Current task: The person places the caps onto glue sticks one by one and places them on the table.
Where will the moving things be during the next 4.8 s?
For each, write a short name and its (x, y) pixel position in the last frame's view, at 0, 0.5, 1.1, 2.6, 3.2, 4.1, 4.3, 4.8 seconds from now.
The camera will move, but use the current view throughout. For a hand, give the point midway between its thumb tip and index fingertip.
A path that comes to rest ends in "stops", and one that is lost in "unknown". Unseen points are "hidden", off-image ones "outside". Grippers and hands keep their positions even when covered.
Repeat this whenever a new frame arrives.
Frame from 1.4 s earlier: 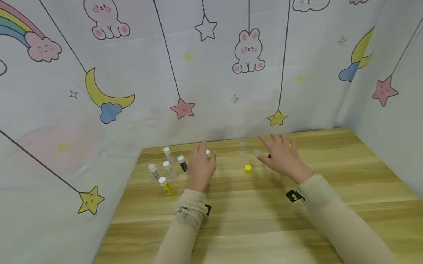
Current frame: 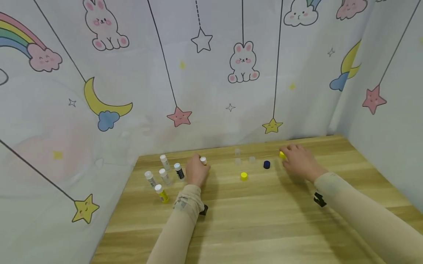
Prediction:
yellow glue stick cap: (282, 155) (283, 157) (282, 155) (283, 156) (281, 153) (267, 152) (265, 152) (259, 153)
right hand: (276, 155) (277, 155) (275, 154) (279, 154) (275, 152) (263, 151) (261, 151) (256, 151)

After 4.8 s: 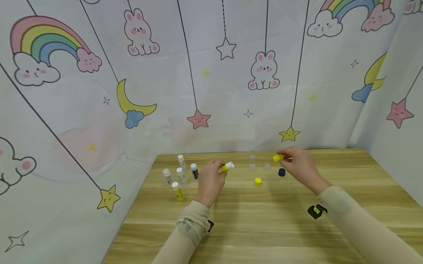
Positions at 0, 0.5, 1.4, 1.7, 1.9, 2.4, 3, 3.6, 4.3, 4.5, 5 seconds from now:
yellow glue stick: (225, 168) (227, 168) (230, 169) (232, 169) (233, 170) (235, 170) (238, 171) (240, 173) stops
yellow glue stick cap: (277, 158) (272, 159) (265, 160) (263, 160) (261, 161) (257, 163) (253, 166) (250, 168) stops
left hand: (223, 168) (224, 168) (228, 169) (230, 169) (231, 170) (233, 171) (234, 172) (236, 173) stops
right hand: (273, 157) (268, 158) (261, 159) (259, 159) (257, 160) (253, 162) (249, 164) (246, 167) stops

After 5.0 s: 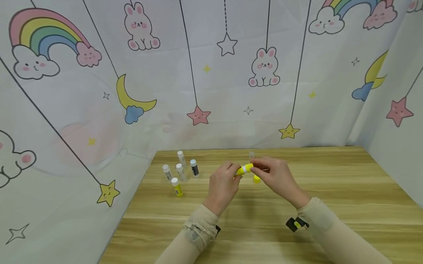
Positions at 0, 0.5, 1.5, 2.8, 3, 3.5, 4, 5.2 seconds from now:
yellow glue stick: (241, 171) (241, 172) (241, 174) (242, 174) (242, 175) (247, 177) (253, 179) (294, 187)
yellow glue stick cap: (249, 167) (249, 169) (247, 171) (247, 172) (247, 172) (254, 172) (264, 172) (304, 180)
left hand: (237, 171) (238, 173) (238, 174) (234, 176) (236, 177) (244, 178) (237, 172) (202, 162)
right hand: (246, 166) (245, 167) (244, 170) (241, 172) (242, 171) (249, 170) (259, 170) (298, 177)

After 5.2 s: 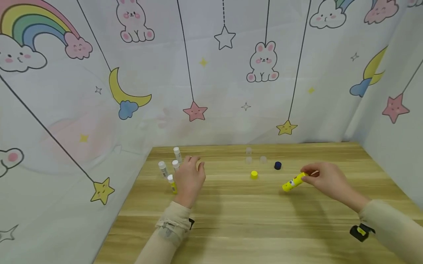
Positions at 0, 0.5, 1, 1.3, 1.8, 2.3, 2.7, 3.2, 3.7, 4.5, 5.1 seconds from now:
yellow glue stick: (291, 184) (315, 186) (338, 186) (354, 188) (362, 189) (358, 192) stops
yellow glue stick cap: (301, 177) (325, 180) (349, 178) (363, 180) (371, 181) (366, 185) stops
yellow glue stick: (172, 183) (172, 183) (172, 183) (172, 183) (172, 183) (172, 183) (175, 184) (175, 183) (175, 183) (180, 178) (186, 174)
left hand: (199, 160) (188, 164) (180, 168) (179, 170) (174, 174) (171, 177) (172, 179) (174, 182) (174, 181) (179, 179) (184, 175)
right hand: (296, 174) (317, 177) (339, 178) (353, 179) (361, 180) (356, 183) (354, 185) (352, 183) (346, 175) (318, 166) (298, 162)

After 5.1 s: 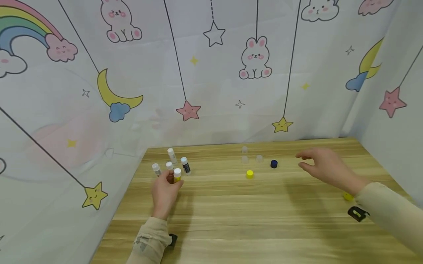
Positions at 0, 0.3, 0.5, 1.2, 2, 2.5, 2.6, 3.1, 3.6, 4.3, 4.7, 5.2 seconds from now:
yellow glue stick: (178, 176) (179, 174) (180, 173) (186, 172) (193, 171) (201, 166) (201, 165) (205, 164) (207, 164) (210, 162) (213, 160) (216, 158)
yellow glue stick cap: (250, 174) (250, 174) (250, 174) (250, 174) (250, 174) (250, 174) (250, 174) (248, 172) (246, 172) (244, 166) (243, 160) (242, 153)
left hand: (177, 176) (178, 175) (180, 174) (186, 172) (193, 170) (200, 166) (200, 165) (203, 164) (205, 165) (208, 162) (210, 159) (213, 158)
right hand: (292, 161) (286, 161) (281, 162) (263, 161) (250, 165) (245, 169) (244, 169) (242, 172) (240, 172) (238, 165) (238, 159) (237, 152)

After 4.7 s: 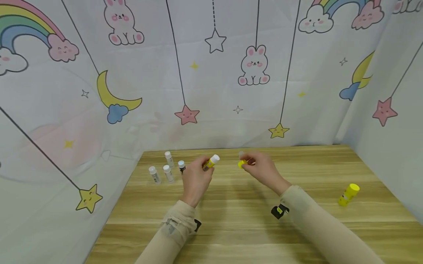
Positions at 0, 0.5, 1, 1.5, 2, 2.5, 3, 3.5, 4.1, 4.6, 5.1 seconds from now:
yellow glue stick: (211, 163) (215, 162) (217, 162) (220, 162) (224, 162) stops
yellow glue stick cap: (242, 164) (241, 157) (238, 155) (238, 156) (236, 157) (235, 158) stops
left hand: (209, 163) (212, 161) (214, 162) (217, 162) (219, 163) stops
right hand: (237, 163) (236, 156) (235, 153) (234, 153) (233, 155) (232, 155) (230, 156) stops

